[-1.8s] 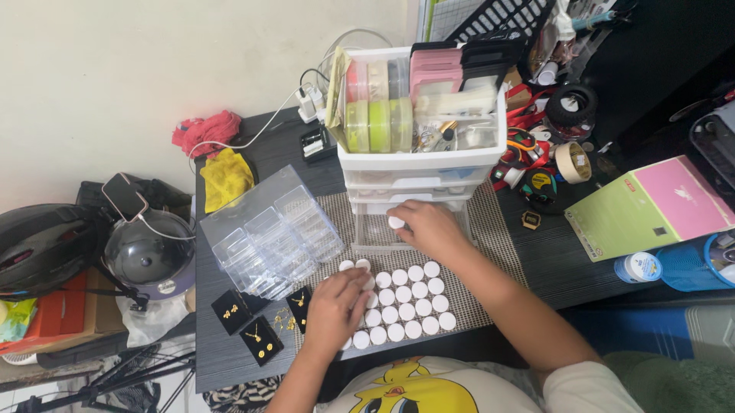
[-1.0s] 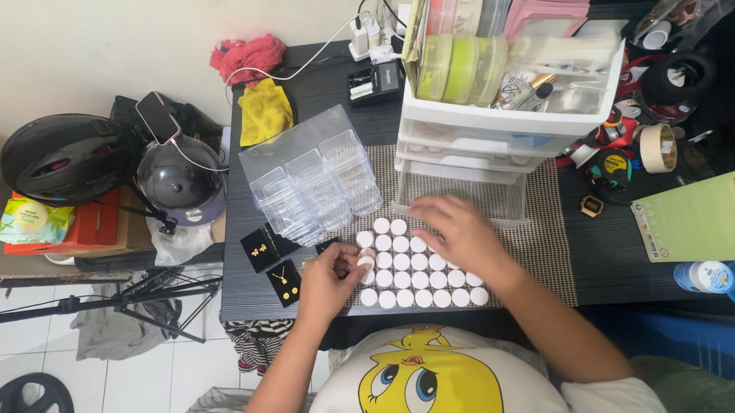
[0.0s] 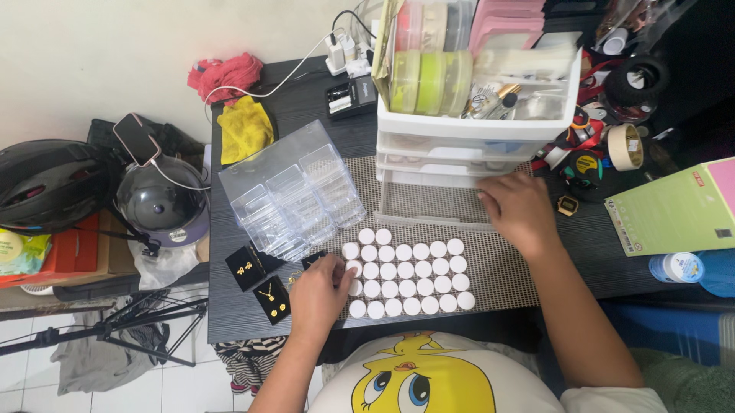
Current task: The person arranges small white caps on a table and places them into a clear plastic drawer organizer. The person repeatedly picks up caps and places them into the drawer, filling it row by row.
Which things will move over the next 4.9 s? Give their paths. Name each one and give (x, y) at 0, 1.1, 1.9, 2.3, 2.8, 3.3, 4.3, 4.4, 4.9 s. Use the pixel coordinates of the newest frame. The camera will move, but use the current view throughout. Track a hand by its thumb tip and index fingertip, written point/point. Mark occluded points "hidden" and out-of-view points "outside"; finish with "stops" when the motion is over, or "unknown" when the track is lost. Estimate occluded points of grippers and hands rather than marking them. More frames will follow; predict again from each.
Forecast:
small white-capped jar: hidden (440, 196) (390, 256) (368, 272) (349, 288) (353, 288) stops
small white-capped jar: hidden hidden hidden hidden hidden hidden (452, 197) (450, 197) (375, 250)
left hand: (354, 271)/(340, 272) (377, 273)/(370, 263) (375, 274)/(369, 250) (366, 277)/(362, 260) (346, 292)/(336, 278) (353, 289)/(339, 280) (356, 282)/(346, 265) stops
right hand: (482, 196)/(480, 187) (443, 202)/(436, 184) (395, 267)/(384, 247) (385, 289)/(372, 260) (463, 206)/(472, 189) (445, 198)/(468, 170) (449, 203)/(448, 192) (444, 204)/(444, 191) (377, 261)/(370, 240)

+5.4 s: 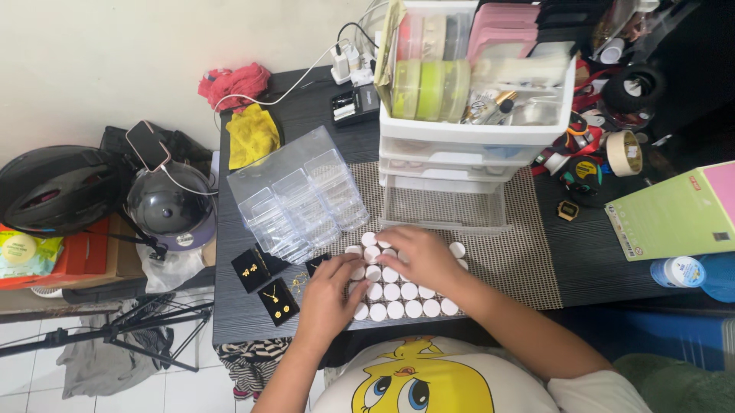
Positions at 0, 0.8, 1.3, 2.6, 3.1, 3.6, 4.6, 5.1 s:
clear plastic drawer: (446, 172) (440, 179) (439, 181) (449, 200) stops
small white-capped jar: hidden hidden hidden (478, 210) (461, 207) (458, 206) (486, 305) (489, 307)
left hand: (367, 284)/(362, 263) (422, 180)/(431, 177) (416, 189)/(428, 191) (422, 259)/(426, 236) (402, 254)/(403, 239) (401, 262)/(404, 248) (455, 327)/(461, 312) (453, 319)/(462, 305)
right hand: (380, 259)/(380, 240) (485, 223)/(494, 208) (492, 220)/(518, 193) (516, 200)/(517, 190) (466, 213)/(450, 201) (468, 215)/(452, 201) (485, 318)/(487, 300) (488, 304)/(494, 281)

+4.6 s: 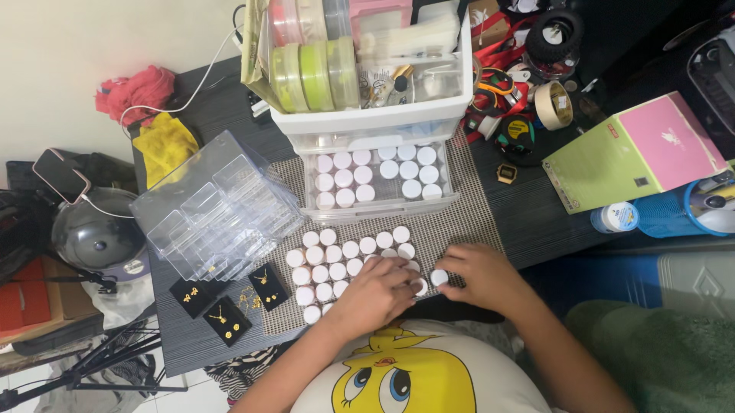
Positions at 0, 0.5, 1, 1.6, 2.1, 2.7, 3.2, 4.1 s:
small white-capped jar: (411, 188) (411, 188) (418, 195) (413, 191) (410, 184) (435, 257) (433, 260) (430, 264)
left hand: (411, 305)/(415, 290) (407, 299)/(414, 283) (368, 233)/(371, 210) (382, 237)/(384, 216) (399, 254)/(402, 238) (417, 274)/(428, 266) (421, 274)/(432, 269) (365, 249)/(365, 231)
right hand: (442, 289)/(441, 272) (438, 278)/(440, 254) (424, 192)/(416, 185) (422, 198)/(410, 184) (412, 197)/(399, 180) (437, 271)/(422, 237) (443, 255)/(432, 229) (399, 191)/(390, 177)

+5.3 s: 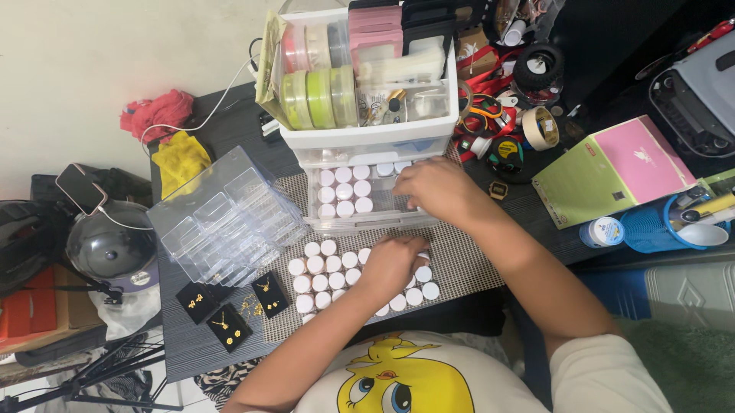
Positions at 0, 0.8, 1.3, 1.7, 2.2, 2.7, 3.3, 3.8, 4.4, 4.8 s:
small white-capped jar: hidden (403, 183) (404, 188) (430, 204) (461, 261) (453, 286) stops
small white-capped jar: (429, 204) (429, 204) (429, 204) (429, 204) (429, 204) (429, 204) (430, 204) (431, 203) (423, 193) (449, 234)
left hand: (425, 262)/(423, 249) (415, 259)/(417, 254) (418, 261)/(428, 251) (429, 265)/(431, 244) (426, 248)/(429, 235) (408, 203)/(416, 189) (414, 207)/(440, 203) (415, 211)/(438, 202) (410, 205)/(421, 184) (440, 247)/(435, 234)
right hand: (412, 207)/(399, 194) (413, 182)/(403, 176) (414, 193)/(406, 187) (431, 221)/(422, 199) (463, 276)/(457, 255) (455, 298)/(443, 270) (454, 300)/(441, 267) (456, 302)/(440, 264) (446, 265)/(445, 241) (445, 237)/(446, 215)

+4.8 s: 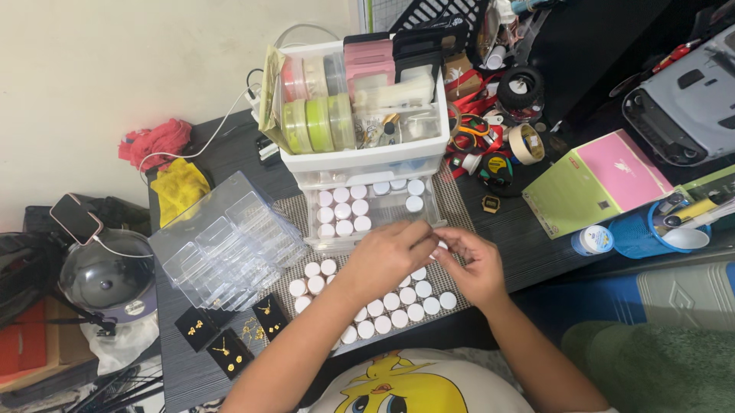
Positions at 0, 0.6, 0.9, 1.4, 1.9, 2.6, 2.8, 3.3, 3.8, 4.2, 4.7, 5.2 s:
small white-capped jar: (440, 247) (444, 278) (438, 284) stops
small white-capped jar: (415, 204) (414, 203) (417, 206) (414, 211) (442, 256) (433, 269) stops
small white-capped jar: (381, 187) (381, 187) (381, 187) (381, 187) (381, 187) hidden hidden hidden (437, 255) (440, 252) (426, 252) (426, 253)
left hand: (432, 260)/(426, 248) (406, 215)/(407, 206) (407, 207)/(411, 202) (413, 226)/(411, 204) (437, 278)/(441, 262) (385, 208)/(383, 185) (376, 208)/(377, 207) (380, 207)/(385, 204) (431, 276)/(434, 261) (389, 254)/(397, 236) (384, 241)/(385, 229) (391, 208)/(405, 184)
right hand: (436, 250)/(436, 229) (442, 283)/(439, 267) (433, 288)/(431, 276) (434, 282)/(433, 275) (447, 272)/(443, 250) (433, 270)/(430, 256) (433, 269)/(429, 254) (434, 267)/(432, 249) (442, 269)/(437, 245) (444, 257)/(443, 242) (433, 253)/(432, 241) (432, 252)/(429, 241)

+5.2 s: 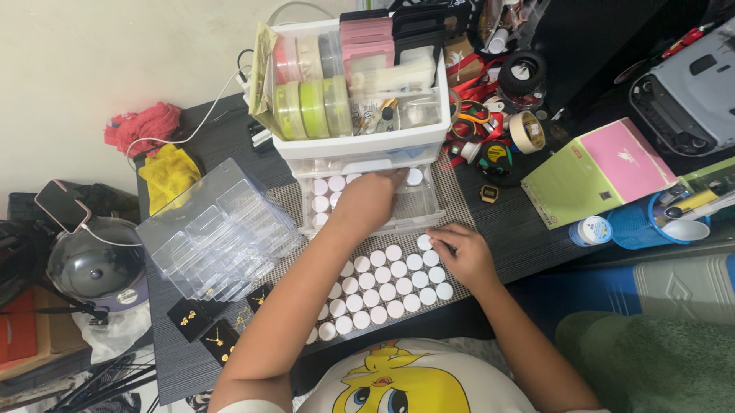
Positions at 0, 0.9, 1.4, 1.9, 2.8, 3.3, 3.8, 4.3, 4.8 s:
small white-capped jar: (397, 176) (406, 220) (411, 244) stops
small white-capped jar: (415, 177) (415, 177) (415, 177) (415, 177) hidden hidden (456, 255) (462, 285) (464, 287)
left hand: (390, 196)/(405, 171) (392, 201)/(398, 190) (408, 259)/(411, 246) (404, 255)/(411, 243) (373, 252)/(381, 230) (350, 245)/(366, 221) (413, 305)/(424, 283) (428, 328)/(444, 300) (396, 277)/(405, 258)
right hand: (431, 241)/(428, 231) (446, 235)/(442, 226) (432, 251)/(427, 242) (429, 259)/(424, 247) (416, 187)/(412, 181) (413, 192)/(417, 197) (455, 270)/(446, 242) (466, 300)/(451, 272) (432, 216)/(426, 201)

